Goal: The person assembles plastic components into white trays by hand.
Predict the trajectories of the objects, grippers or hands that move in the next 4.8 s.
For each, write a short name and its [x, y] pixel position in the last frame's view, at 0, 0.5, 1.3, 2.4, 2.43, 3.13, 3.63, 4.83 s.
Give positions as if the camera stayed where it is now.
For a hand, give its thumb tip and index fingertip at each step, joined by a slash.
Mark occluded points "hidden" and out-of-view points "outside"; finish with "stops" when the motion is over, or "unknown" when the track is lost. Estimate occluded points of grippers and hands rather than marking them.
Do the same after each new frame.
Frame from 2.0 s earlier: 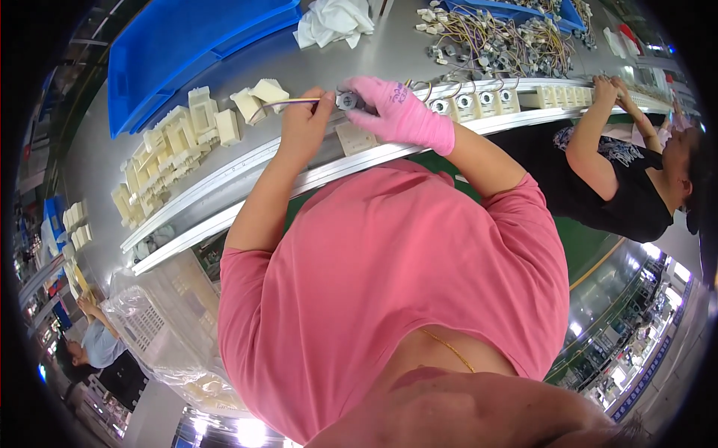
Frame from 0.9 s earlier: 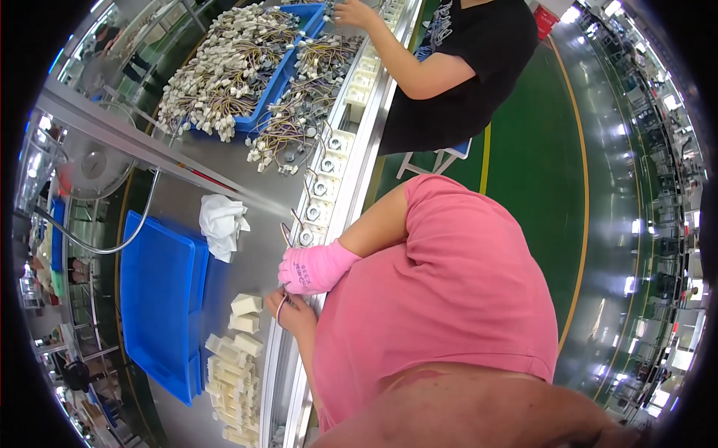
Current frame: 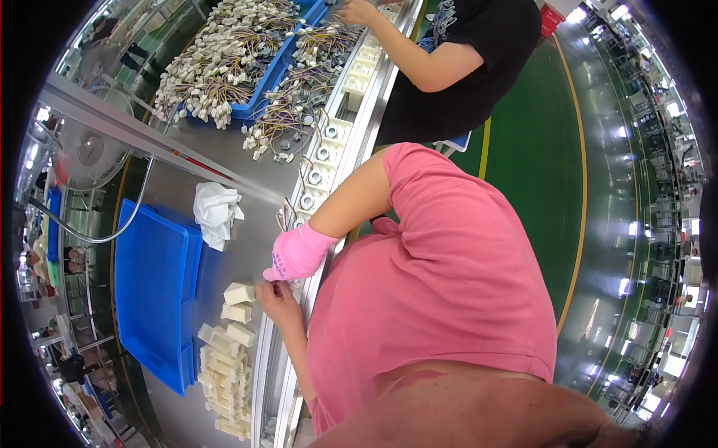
small round metal motor with wires: [282, 274] [284, 269] [294, 266] hidden hidden hidden hidden hidden
cream plastic housing with flap: hidden hidden [294, 276] hidden hidden [296, 243] stops
cream plastic flap insert: [239, 293] [239, 293] [239, 293] [239, 293] [239, 293] [239, 288] [239, 285] [228, 351]
left hand: [281, 280]/[277, 279] [286, 272]/[282, 274] [289, 272]/[284, 269] [271, 293]/[262, 288] [269, 297]/[260, 292] [244, 359]/[231, 355] [208, 371]/[202, 367] [218, 356]/[214, 339]
right hand: [292, 275]/[285, 270] [291, 266]/[281, 262] [294, 255]/[285, 252] [296, 295]/[272, 295] [293, 296]/[269, 296] [241, 298]/[222, 288] [246, 289]/[229, 279] [234, 358]/[215, 349]

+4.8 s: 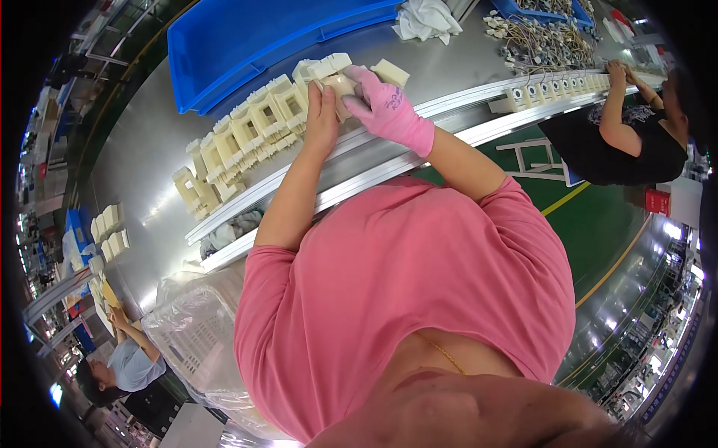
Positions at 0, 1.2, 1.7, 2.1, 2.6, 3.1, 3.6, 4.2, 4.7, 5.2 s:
cream plastic frame tray: [330, 74] [492, 106] [492, 106] [492, 106] [492, 106] [492, 106] [492, 106] [492, 106] hidden hidden
cream plastic frame tray: [305, 78] [306, 82] [309, 78] [344, 76] [340, 74] [354, 94] [470, 111] [479, 109] stops
cream plastic frame tray: hidden hidden hidden [308, 77] [308, 77] [308, 77] [306, 83] [302, 62] [325, 82] [347, 74]
cream plastic flap insert: [390, 73] [390, 73] [376, 68] [352, 85] [348, 86] [369, 98] hidden hidden hidden hidden
cream plastic flap insert: hidden hidden hidden hidden [394, 75] [394, 75] [394, 75] [381, 71] [369, 84] [354, 87]
left hand: [324, 86]/[327, 74] [298, 107]/[307, 104] [297, 75]/[302, 71] [336, 81]/[342, 81] [323, 81]/[330, 69] [349, 101]/[356, 97] [306, 72]/[297, 51] [289, 56]/[289, 38] [312, 79]/[320, 83] [332, 77]/[340, 67]
right hand: [349, 100]/[351, 71] [415, 76]/[418, 58] [388, 76]/[390, 60] [354, 85]/[361, 74] [351, 94]/[354, 67] [368, 85]/[366, 43] [443, 120]/[446, 103] [382, 83]/[383, 71] [373, 81]/[378, 87] [363, 92]/[364, 61]

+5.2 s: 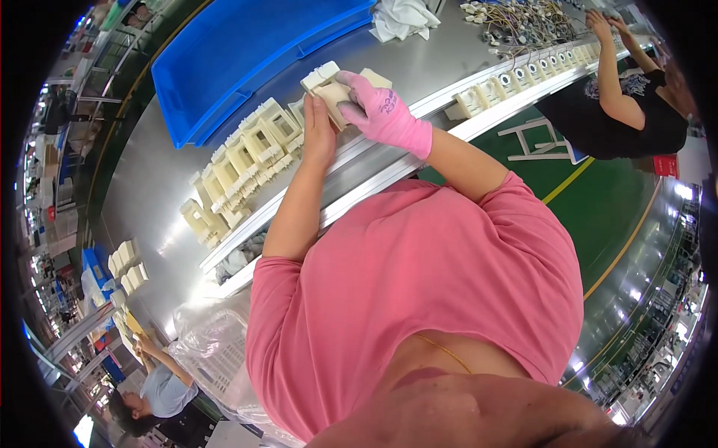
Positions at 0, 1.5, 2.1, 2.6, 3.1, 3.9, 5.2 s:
cream plastic frame tray: [328, 90] [452, 108] [452, 108] [452, 108] [452, 108] [452, 108] hidden
cream plastic frame tray: [278, 123] [278, 123] [297, 120] [300, 122] [284, 89] [321, 92] [428, 125]
cream plastic flap insert: [376, 80] hidden hidden hidden [359, 76] [329, 105] hidden
left hand: [313, 95]/[321, 83] [293, 107]/[305, 98] [302, 99]/[304, 101] [303, 107]/[305, 107] [279, 91]/[281, 91] [308, 98]/[316, 86] [269, 109]/[266, 99]
right hand: [345, 106]/[341, 74] [362, 86]/[359, 65] [350, 91]/[353, 82] [365, 97]/[356, 86] [366, 85]/[366, 75] [337, 111]/[334, 79] [377, 92]/[372, 75]

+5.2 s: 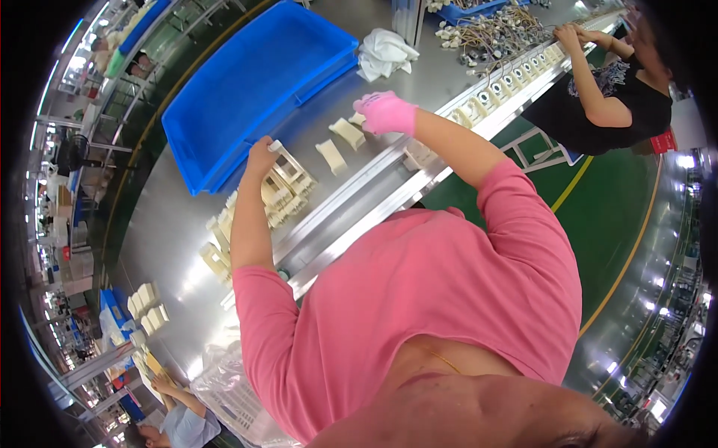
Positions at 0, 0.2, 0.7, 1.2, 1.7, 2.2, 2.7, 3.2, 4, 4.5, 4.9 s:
cream plastic frame tray: [286, 166] [285, 140] [309, 147] [315, 134] [315, 131] [317, 136] [379, 182] [448, 129] hidden hidden hidden
cream plastic frame tray: hidden hidden hidden [277, 183] [277, 183] [277, 183] [277, 183] [296, 180] [311, 143] [313, 140] [311, 137]
cream plastic flap insert: [359, 119] [359, 118] [358, 116] [323, 139] [323, 139] [326, 140] hidden hidden hidden hidden hidden
cream plastic flap insert: hidden hidden hidden hidden hidden hidden [372, 120] [372, 120] [357, 118] [324, 145] [320, 145]
left hand: [275, 155]/[272, 146] [270, 137]/[267, 124] [294, 137]/[309, 141] [304, 134]/[314, 129] [304, 133]/[314, 123] [320, 137]/[328, 128] [305, 155]/[314, 143] [296, 166]/[301, 166] [309, 149]/[311, 141] [307, 139]/[316, 136] [303, 140]/[310, 128]
right hand: [371, 130]/[366, 114] [362, 126]/[359, 111] [363, 120]/[361, 107] [324, 138]/[326, 121] [327, 144]/[321, 116] [332, 147]/[316, 119] [363, 179]/[358, 156] [428, 143]/[420, 126] [366, 129]/[361, 114] [330, 141]/[333, 138] [326, 146]/[320, 122]

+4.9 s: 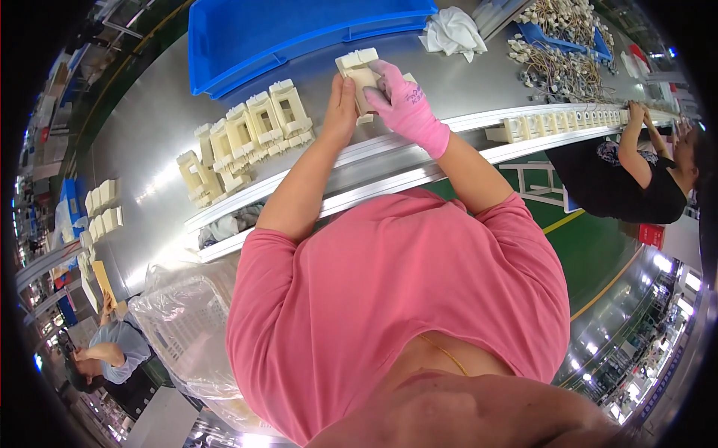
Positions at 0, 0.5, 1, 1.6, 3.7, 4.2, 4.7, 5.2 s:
cream plastic frame tray: [359, 77] [378, 100] [493, 126] hidden hidden hidden hidden hidden
cream plastic frame tray: [289, 108] [289, 108] [289, 108] [314, 84] [486, 128] hidden hidden hidden
cream plastic frame tray: hidden hidden hidden [259, 113] [278, 85] [306, 70] [356, 81] [362, 78]
cream plastic flap insert: [366, 90] [379, 106] hidden hidden hidden hidden hidden hidden
cream plastic flap insert: [385, 88] [385, 88] [385, 88] [385, 88] [385, 88] [378, 82] [371, 87] [368, 90]
left hand: [346, 76]/[357, 68] [381, 96]/[384, 90] [305, 94]/[324, 89] [308, 78]/[310, 72] [277, 80]/[273, 79] [300, 58]/[297, 60] [351, 73]/[355, 73] [351, 77]/[358, 67]
right hand: [369, 93]/[374, 66] [401, 94]/[399, 58] [470, 120]/[474, 104] [413, 89]/[414, 74] [448, 113]/[451, 93] [382, 97]/[386, 78] [376, 85]/[381, 92] [372, 97]/[378, 67]

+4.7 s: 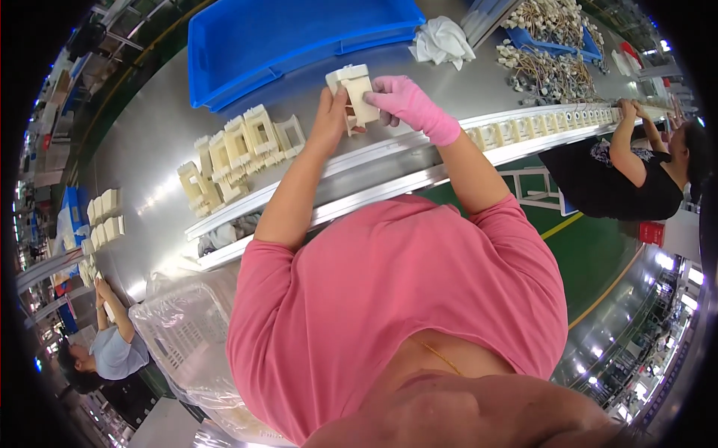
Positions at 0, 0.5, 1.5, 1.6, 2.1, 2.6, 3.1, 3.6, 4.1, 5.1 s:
cream plastic frame tray: [348, 94] [352, 90] [443, 151] [437, 154] [437, 154] [437, 154] hidden hidden hidden hidden
cream plastic frame tray: [289, 136] [289, 136] [298, 147] [293, 150] [316, 137] [344, 97] [351, 91] [368, 127] [418, 155] [423, 156]
cream plastic frame tray: hidden hidden hidden hidden [270, 130] [270, 130] [270, 130] [270, 130] [270, 130] [339, 94]
cream plastic flap insert: hidden hidden [380, 101] [380, 101] [369, 97] [362, 104] [357, 104] [369, 133] hidden hidden
cream plastic flap insert: hidden hidden hidden hidden hidden hidden hidden hidden [381, 100] [365, 79]
left hand: [343, 86]/[347, 86] [343, 90]/[349, 80] [315, 118]/[316, 114] [306, 127]/[307, 125] [310, 127]/[313, 124] [336, 87]/[343, 88] [341, 91]/[351, 82] [372, 125]/[384, 119] [263, 131]/[277, 120] [319, 91]/[321, 82]
right hand: [366, 97]/[371, 103] [362, 108]/[367, 79] [425, 132]/[431, 120] [422, 121]/[429, 106] [372, 112]/[375, 97] [365, 101]/[372, 108] [360, 109]/[365, 80] [378, 118]/[366, 88] [390, 137]/[393, 123] [366, 86]/[370, 88]

